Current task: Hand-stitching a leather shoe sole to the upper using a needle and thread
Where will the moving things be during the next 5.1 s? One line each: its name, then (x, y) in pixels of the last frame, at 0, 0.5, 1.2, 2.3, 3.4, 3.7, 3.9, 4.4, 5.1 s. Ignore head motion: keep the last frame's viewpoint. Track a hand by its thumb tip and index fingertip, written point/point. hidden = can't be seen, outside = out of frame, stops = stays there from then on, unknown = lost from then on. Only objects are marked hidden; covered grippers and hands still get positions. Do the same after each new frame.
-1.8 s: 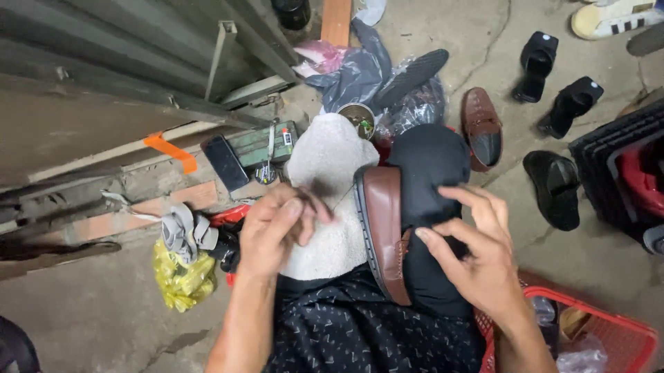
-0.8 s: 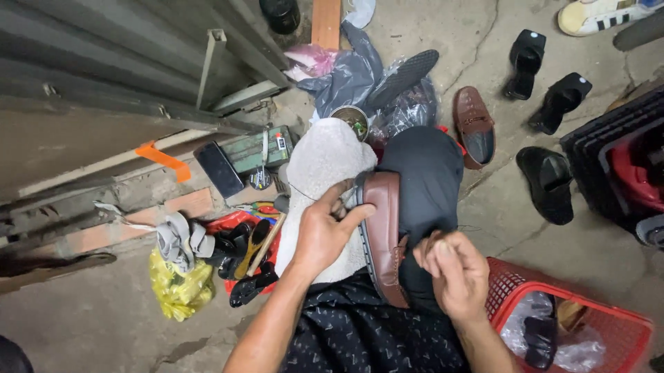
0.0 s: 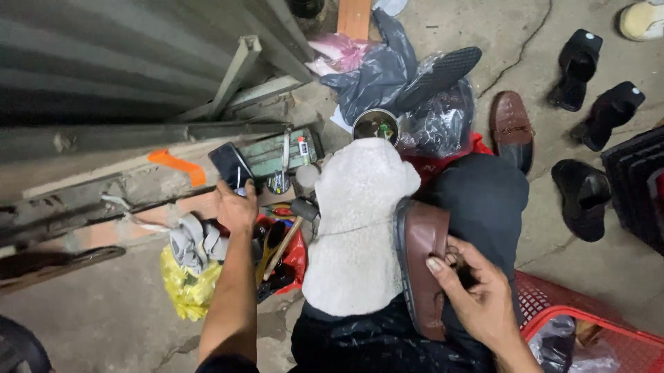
brown leather loafer: (422, 264) (417, 254) (419, 252) (429, 281) (457, 289) (458, 291) (457, 293) (443, 296) (430, 280)
stitching awl: (240, 184) hidden hidden (380, 253) (408, 283) (409, 280) (407, 278) (384, 271) (380, 243)
left hand: (248, 181)/(220, 180) (244, 164)/(204, 162) (246, 167)/(211, 164) (382, 269)/(386, 244) (394, 311)/(403, 282) (393, 307)/(405, 280) (394, 307)/(402, 278) (374, 300)/(382, 272) (356, 270)/(387, 244)
right hand: (436, 264)/(436, 240) (428, 254)/(424, 232) (429, 248)/(425, 229) (423, 260)/(417, 242) (458, 261)/(441, 247) (455, 263)/(438, 247) (453, 267)/(435, 245) (427, 270)/(413, 252) (411, 267)/(418, 260)

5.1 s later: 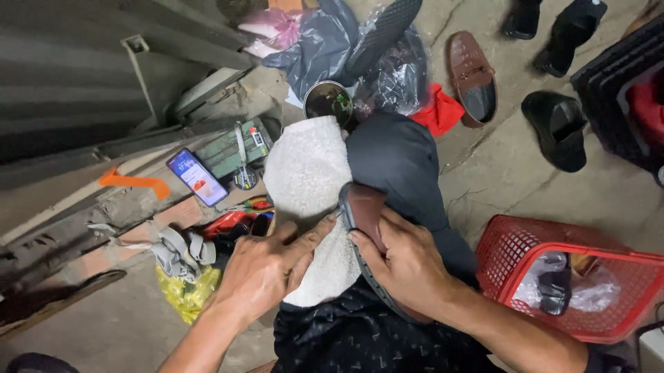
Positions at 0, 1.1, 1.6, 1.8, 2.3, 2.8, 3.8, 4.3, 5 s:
brown leather loafer: (376, 247) (379, 236) (362, 297) (342, 327) (390, 319) (386, 267) (387, 270) (398, 266) (388, 265)
stitching awl: (326, 219) hidden (307, 246) (316, 252) (339, 265) (339, 212) (329, 223) (313, 250) (319, 241)
dark stitching thread: (311, 214) (311, 214) (311, 214) (311, 214) (311, 214) (311, 214) (322, 194) (333, 188) (329, 189)
left hand: (307, 250)/(332, 219) (330, 227)/(350, 195) (300, 259)/(310, 246) (282, 281)/(293, 264) (344, 272)/(342, 275) (347, 218)/(327, 242) (343, 228)/(325, 249) (320, 270)/(318, 230) (317, 268)/(324, 239)
right hand: (355, 237)/(366, 227) (359, 224)/(378, 220) (338, 301)/(345, 278) (319, 368)/(316, 347) (376, 304)/(392, 308) (374, 236)/(374, 245) (376, 246)/(373, 247) (383, 245)/(376, 240) (372, 241)/(365, 241)

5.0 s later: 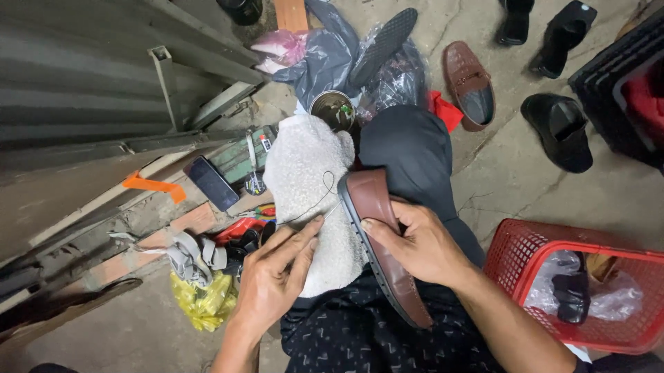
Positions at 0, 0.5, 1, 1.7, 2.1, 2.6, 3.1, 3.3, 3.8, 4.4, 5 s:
brown leather loafer: (382, 246) (376, 248) (377, 234) (361, 253) (361, 254) (368, 253) (371, 248) (373, 248) (372, 247) (381, 256) (384, 255)
stitching awl: (314, 220) (329, 204) (340, 181) (305, 214) (306, 216) (319, 211) (326, 207) (328, 205) stops
dark stitching thread: (327, 186) (327, 186) (327, 186) (318, 183) (311, 178) (310, 179) (313, 175) (313, 175) (310, 173) (318, 174) (326, 176)
left hand: (312, 244)/(319, 218) (305, 229)/(327, 206) (322, 203)/(343, 180) (305, 226)/(310, 214) (301, 227)/(312, 212) (319, 217)/(325, 217) (329, 209)/(335, 212) (331, 206)/(334, 213) (330, 208)/(326, 223) (341, 208)/(335, 215) (346, 208)/(328, 224)
right hand: (365, 222)/(360, 225) (353, 225)/(375, 228) (358, 214)/(371, 210) (473, 181)/(471, 189) (383, 223)/(379, 206) (398, 219)/(386, 214) (360, 196)/(347, 190) (361, 194)/(349, 188) (357, 209)/(351, 180) (407, 207)/(368, 178) (399, 207)/(360, 184)

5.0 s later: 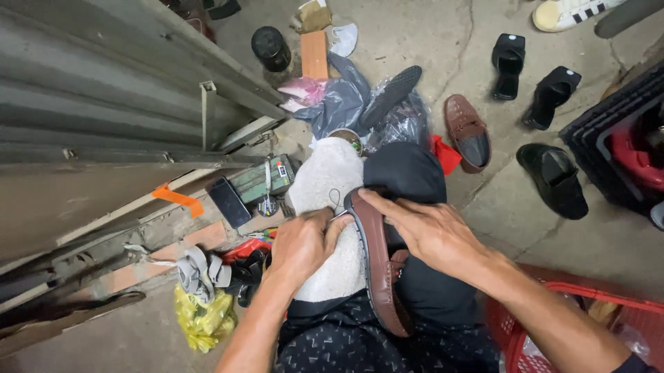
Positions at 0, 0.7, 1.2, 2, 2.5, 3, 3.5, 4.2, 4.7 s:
stitching awl: (336, 217) (295, 237) (299, 234) (307, 229) (321, 225) (332, 227) (308, 231) (304, 259) (303, 251)
dark stitching thread: (334, 198) (330, 211) (322, 211) (331, 207) (331, 203) (334, 205) (338, 207) (327, 213) (326, 213)
left hand: (348, 220)/(331, 236) (315, 242)/(298, 251) (345, 249)/(312, 190) (325, 232)/(313, 198) (335, 223)/(338, 215) (347, 225)/(344, 213) (328, 225)/(334, 221) (324, 240)/(312, 265) (324, 232)/(311, 254)
right hand: (393, 217)/(360, 194) (390, 207)/(347, 201) (420, 244)/(427, 252) (494, 233)/(512, 221) (346, 245)/(345, 195) (355, 244)/(355, 191) (357, 245)/(355, 194) (347, 235)/(334, 206) (350, 233)/(346, 184)

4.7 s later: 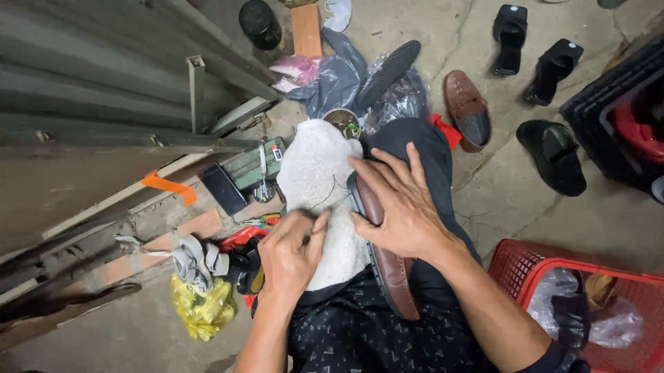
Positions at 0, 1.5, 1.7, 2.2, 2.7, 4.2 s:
stitching awl: (306, 236) hidden hidden hidden (307, 242) (342, 214)
dark stitching thread: (328, 196) (314, 198) (316, 199) (337, 199) (326, 212) (307, 177)
left hand: (327, 215)/(314, 239) (195, 274)/(184, 277) (288, 233)/(278, 227) (370, 217)/(333, 205) (327, 226)/(330, 231) (359, 207)/(338, 231)
right hand: (354, 216)/(348, 164) (396, 217)/(400, 215) (421, 210)/(421, 222) (547, 190)/(543, 197) (394, 209)/(398, 199) (415, 220)/(398, 200)

